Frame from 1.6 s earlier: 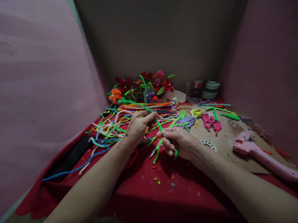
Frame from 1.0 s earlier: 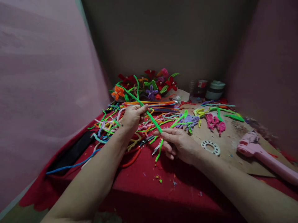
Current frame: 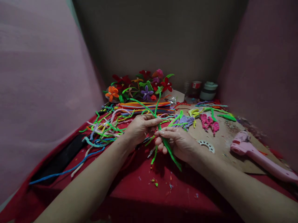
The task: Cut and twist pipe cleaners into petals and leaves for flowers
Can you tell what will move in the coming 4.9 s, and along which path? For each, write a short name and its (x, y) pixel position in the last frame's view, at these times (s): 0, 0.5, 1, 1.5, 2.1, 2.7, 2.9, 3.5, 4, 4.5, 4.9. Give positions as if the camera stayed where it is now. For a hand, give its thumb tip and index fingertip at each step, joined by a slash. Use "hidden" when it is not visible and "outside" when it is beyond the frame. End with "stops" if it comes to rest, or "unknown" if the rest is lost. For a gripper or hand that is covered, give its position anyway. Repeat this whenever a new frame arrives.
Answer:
green pipe cleaner leaf: (161, 129) (161, 131) (162, 132) (165, 124) (165, 125) (164, 127) (165, 127) (161, 127) (167, 123) (164, 122) (161, 123)
left hand: (163, 121)/(158, 124) (164, 125)/(163, 124) (163, 124)/(160, 126) (165, 122)/(162, 124) (163, 124)/(168, 120) (161, 127)/(164, 128) (163, 127)/(165, 129) (162, 134)/(159, 138) (156, 126)/(160, 118) (163, 127)/(158, 133) (159, 120)/(156, 125)
right hand: (159, 133)/(157, 134) (159, 135)/(159, 134) (161, 130)/(161, 132) (167, 127)/(168, 129) (167, 126)/(169, 129) (165, 128)/(167, 130) (167, 129)/(169, 129) (166, 135)/(168, 143) (166, 124)/(173, 134) (162, 130)/(166, 137) (162, 128)/(161, 133)

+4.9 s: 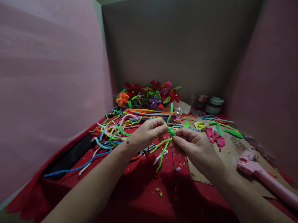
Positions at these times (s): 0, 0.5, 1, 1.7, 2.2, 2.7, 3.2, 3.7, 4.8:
green pipe cleaner leaf: (171, 132) (168, 138) (164, 139) (171, 149) (176, 145) (173, 146) (173, 143) (170, 137) (173, 140)
left hand: (169, 129)/(166, 134) (165, 133)/(161, 136) (160, 131)/(155, 134) (167, 136)/(165, 140) (170, 132)/(169, 135) (170, 130)/(169, 130) (171, 127)/(168, 130) (170, 124)/(163, 131) (174, 141)/(176, 140)
right hand: (172, 137)/(171, 142) (169, 145)/(174, 152) (171, 142)/(170, 148) (169, 139)/(171, 147) (170, 135)/(172, 142) (167, 139)/(167, 140) (168, 140)/(167, 144) (168, 141)/(166, 143) (172, 146)/(176, 151)

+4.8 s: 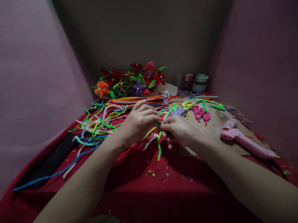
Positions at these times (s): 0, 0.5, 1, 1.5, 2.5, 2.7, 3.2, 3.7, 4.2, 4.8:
green pipe cleaner leaf: (159, 124) (159, 123) (159, 121) (160, 113) (154, 113) (148, 103) (148, 110) (149, 118) (149, 117) (149, 113)
left hand: (160, 125)/(162, 124) (155, 124)/(157, 126) (153, 122)/(154, 124) (154, 114)/(154, 116) (153, 113)/(153, 110) (154, 110)/(150, 115) (157, 115)/(153, 117) (148, 108)/(143, 115) (143, 103)/(142, 107) (155, 113)/(147, 118)
right hand: (159, 130)/(163, 134) (160, 127)/(164, 128) (163, 125)/(161, 129) (158, 119)/(160, 119) (160, 120)/(161, 124) (162, 117)/(161, 122) (156, 124)/(162, 131) (154, 128)/(163, 134) (155, 128)/(162, 134) (158, 125)/(165, 133)

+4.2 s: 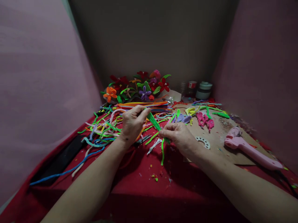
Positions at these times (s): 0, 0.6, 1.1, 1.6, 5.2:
green pipe cleaner leaf: (154, 121) (153, 119) (154, 122) (154, 124) (182, 113)
left hand: (149, 109)/(148, 112) (160, 118)/(152, 122) (151, 113)/(149, 113) (151, 114)/(149, 115) unknown
right hand: (159, 132)/(166, 139) (162, 130)/(168, 138) (162, 132)/(170, 138) (161, 134)/(170, 139) (155, 140)/(155, 145)

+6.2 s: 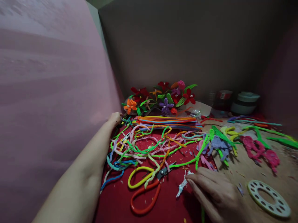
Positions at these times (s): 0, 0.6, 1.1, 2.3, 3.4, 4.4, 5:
dark green pipe cleaner: (125, 126) (125, 123) (120, 110) (113, 133) hidden hidden hidden
bright green wavy pipe cleaner: (149, 149) (149, 149) (149, 149) (149, 149) (151, 123) (117, 116) (120, 137)
left hand: (125, 117)/(124, 116) (125, 121)/(125, 120) (107, 104)/(109, 106) (109, 132)/(109, 132) (142, 128)/(144, 128) (108, 116)/(110, 118) (123, 150)/(125, 152)
right hand: (196, 182)/(188, 186) (195, 183)/(188, 186) (194, 182)/(189, 189) (192, 186)/(193, 196) (192, 185)/(192, 195) (194, 187)/(193, 197) (192, 186)/(194, 197)

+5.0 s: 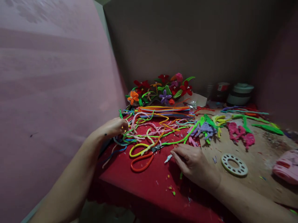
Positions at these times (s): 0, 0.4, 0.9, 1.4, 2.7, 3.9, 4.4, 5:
blue pipe cleaner: (112, 155) (112, 155) (112, 155) (115, 148) (177, 122) (199, 130) (211, 141) (197, 124)
left hand: (125, 131)/(127, 133) (128, 126)/(129, 129) (127, 121)/(133, 115) (124, 136)/(123, 139) (188, 137)/(194, 135) (179, 146)/(178, 148) (190, 175)/(194, 173) (171, 130)/(170, 132)
right hand: (174, 153)/(176, 162) (174, 153)/(176, 162) (175, 153)/(176, 162) (174, 154)/(176, 162) (186, 140)/(180, 126) (211, 114)/(210, 113) (219, 112)/(215, 112) (216, 112)/(216, 111)

